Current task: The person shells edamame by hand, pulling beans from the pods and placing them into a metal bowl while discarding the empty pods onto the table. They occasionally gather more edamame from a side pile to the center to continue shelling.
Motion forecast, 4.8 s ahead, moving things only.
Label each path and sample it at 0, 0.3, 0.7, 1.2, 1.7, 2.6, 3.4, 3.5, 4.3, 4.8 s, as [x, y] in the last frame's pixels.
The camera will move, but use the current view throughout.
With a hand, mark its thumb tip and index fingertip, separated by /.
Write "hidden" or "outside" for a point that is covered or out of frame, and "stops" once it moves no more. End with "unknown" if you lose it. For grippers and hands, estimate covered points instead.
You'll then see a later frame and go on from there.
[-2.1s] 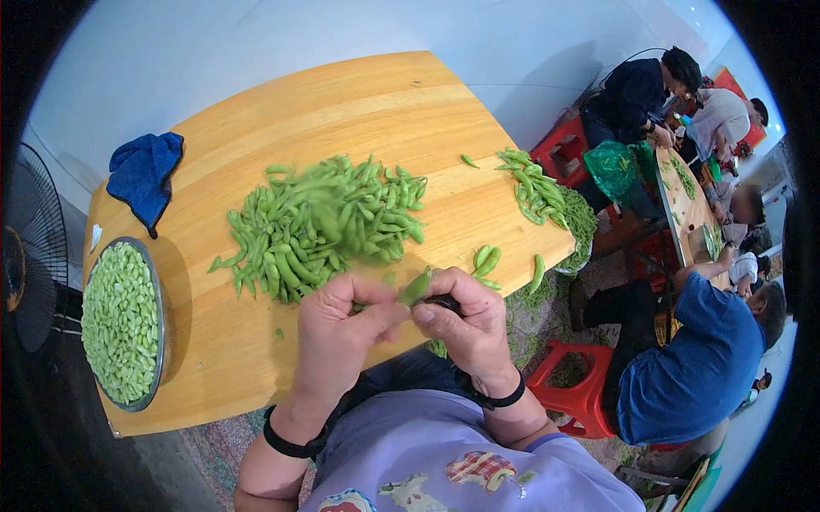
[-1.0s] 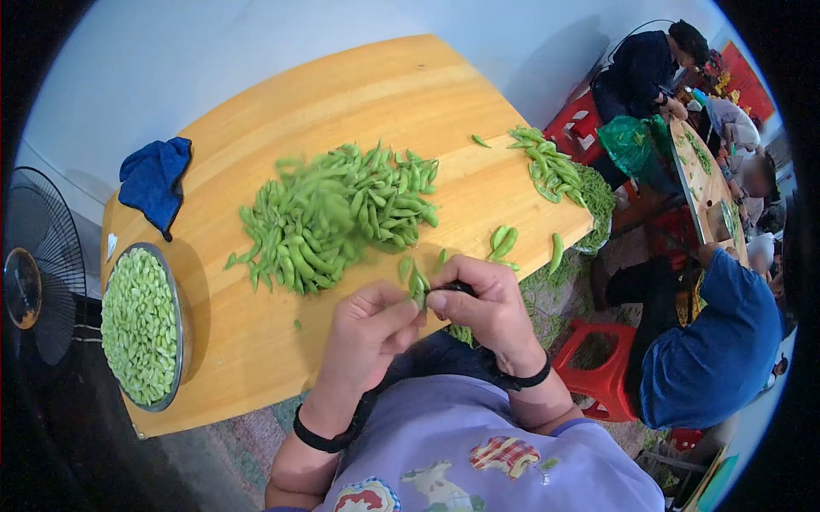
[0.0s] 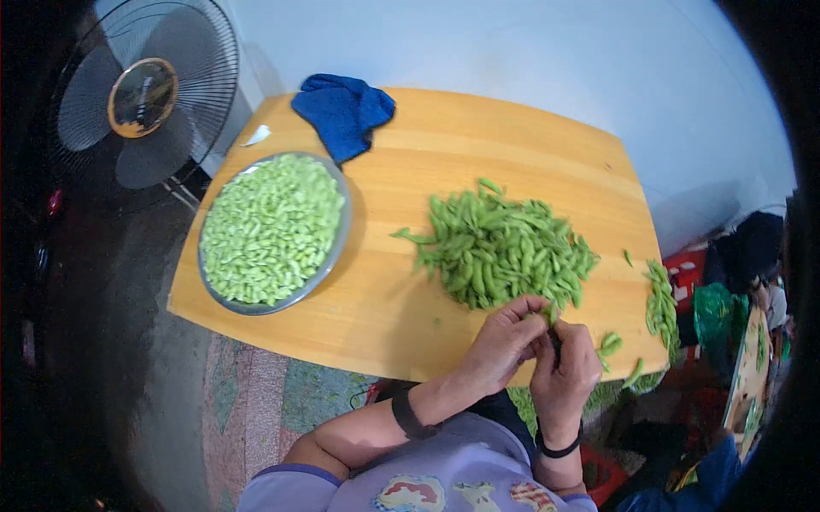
small black shelling blade: [555, 343] [594, 341] [624, 358] [619, 376] [613, 392] [569, 384] [574, 395] [574, 399] [574, 381] [553, 385]
green edamame pod: [551, 314] [576, 318] [612, 340] [623, 373] hidden hidden hidden hidden hidden hidden
green edamame pod: hidden hidden hidden hidden hidden [549, 369] [550, 395] [553, 408] [559, 359] [543, 360]
left hand: [544, 318]/[554, 308] [524, 337]/[536, 326] [256, 199]/[257, 190] [251, 213]/[280, 185] [454, 296]/[454, 279] [545, 357]/[547, 354] [552, 376]/[553, 374] [563, 385]/[563, 385] [556, 358]/[560, 357] [534, 356]/[543, 360]
right hand: [549, 339]/[555, 328] [578, 332]/[579, 327] [615, 351]/[616, 343] [656, 388]/[670, 365] [601, 391]/[603, 385] [553, 391]/[552, 376] [555, 404]/[555, 396] [556, 412]/[552, 407] [556, 380]/[563, 369] [544, 384]/[555, 371]

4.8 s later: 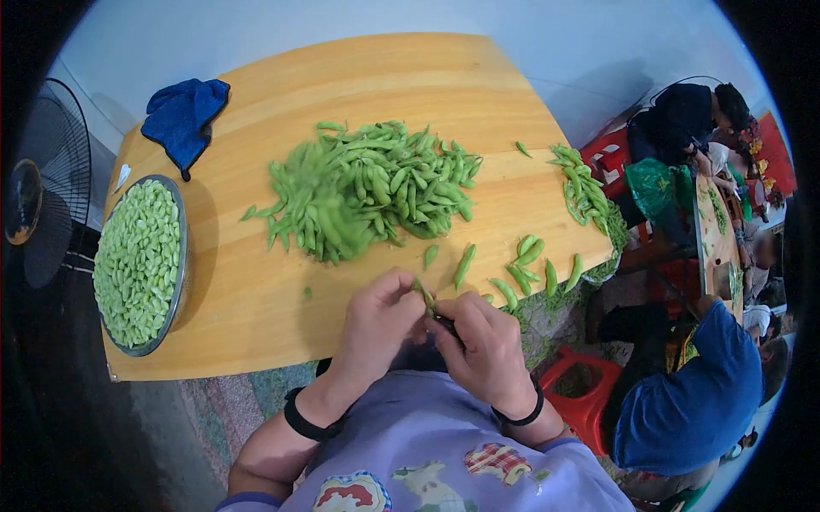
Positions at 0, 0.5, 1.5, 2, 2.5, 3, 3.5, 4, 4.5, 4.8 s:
small black shelling blade: [447, 325] [463, 313] [465, 323] [519, 298] [478, 321] [492, 324] [519, 313] [531, 290] [516, 267] [502, 273]
green edamame pod: [425, 298] [440, 285] hidden hidden hidden hidden hidden hidden hidden hidden
green edamame pod: hidden hidden hidden hidden hidden hidden hidden hidden [457, 249] [474, 268]
left hand: [415, 295]/[430, 296] [413, 290]/[418, 283] [434, 334]/[436, 326] [413, 296]/[430, 293] [445, 303]/[458, 286] [453, 317]/[454, 315] [448, 308]/[455, 301] [387, 188]/[368, 188] [462, 228]/[451, 223] [488, 242]/[469, 244]
right hand: [436, 326]/[440, 308] [444, 315]/[453, 297] [444, 325]/[453, 300] [497, 296]/[513, 262] [463, 319]/[466, 301] [472, 327]/[478, 319] [496, 320]/[501, 309] [508, 299]/[524, 285] [501, 274]/[495, 259] [486, 285]/[480, 269]

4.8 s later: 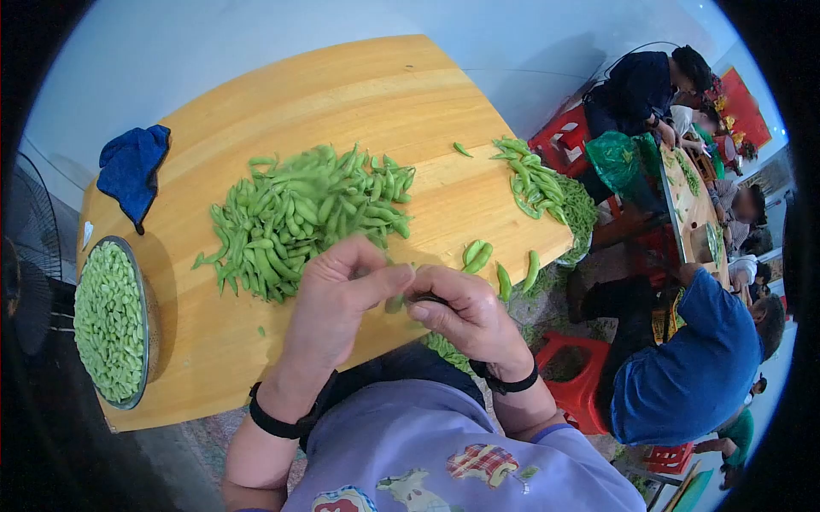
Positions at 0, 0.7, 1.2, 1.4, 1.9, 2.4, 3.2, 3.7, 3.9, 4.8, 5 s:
small black shelling blade: [429, 300] [442, 314] [449, 325] [455, 310] [448, 323] [422, 335] [443, 303] [540, 295] [507, 307] [442, 296] [436, 305]
green edamame pod: [396, 301] [409, 323] [419, 315] [425, 326] [417, 290] [405, 311] [413, 287] hidden hidden hidden hidden
left hand: [405, 273]/[384, 279] [420, 296]/[405, 293] [430, 293]/[418, 296] [424, 295]/[416, 306] [409, 295]/[421, 289] [403, 316]/[414, 303] [375, 311]/[386, 298] [272, 238]/[273, 227] [287, 238]/[294, 225] [388, 321]/[385, 314] [395, 320]/[387, 314]
right hand: [412, 315]/[406, 298] [421, 323]/[418, 308] [425, 326]/[434, 315] [434, 321]/[436, 323] [427, 324]/[433, 310] [423, 339]/[420, 318] [429, 312]/[428, 299] [523, 299]/[527, 267] [487, 313]/[491, 281] [419, 304]/[411, 279] [418, 317]/[405, 297]

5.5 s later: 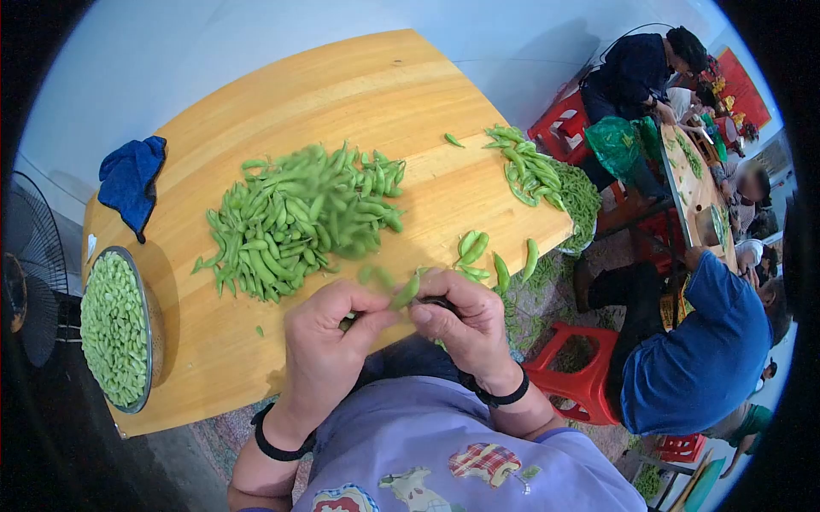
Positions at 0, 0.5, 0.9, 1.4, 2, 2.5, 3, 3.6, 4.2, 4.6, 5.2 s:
small black shelling blade: [436, 303] [441, 288] [429, 300] [404, 279] [411, 259] [485, 251] [465, 266] [436, 257] [451, 269] [462, 279] [471, 246]
green edamame pod: [406, 292] [406, 294] [394, 291] [387, 267] [380, 239] [453, 239] hidden hidden hidden hidden hidden
green edamame pod: hidden hidden hidden hidden hidden hidden hidden [395, 249] [420, 263] [436, 291] [441, 257]
left hand: [386, 314]/[378, 312] [402, 321]/[395, 314] [394, 310]/[389, 310] [364, 251]/[379, 261] [372, 253]/[382, 240] [388, 293]/[391, 289] [309, 227]/[296, 231] [387, 239]/[378, 229] [415, 252]/[410, 242] [430, 272]/[426, 260] [434, 255]/[434, 254]
right hand: [415, 311]/[406, 298] [425, 306]/[417, 299] [407, 311]/[413, 308] [383, 283]/[392, 275] [389, 261]/[393, 252] [464, 255]/[467, 247] [445, 280]/[436, 248] [414, 270]/[410, 253] [432, 280]/[433, 264] [455, 297]/[441, 289] [460, 257]/[449, 251]

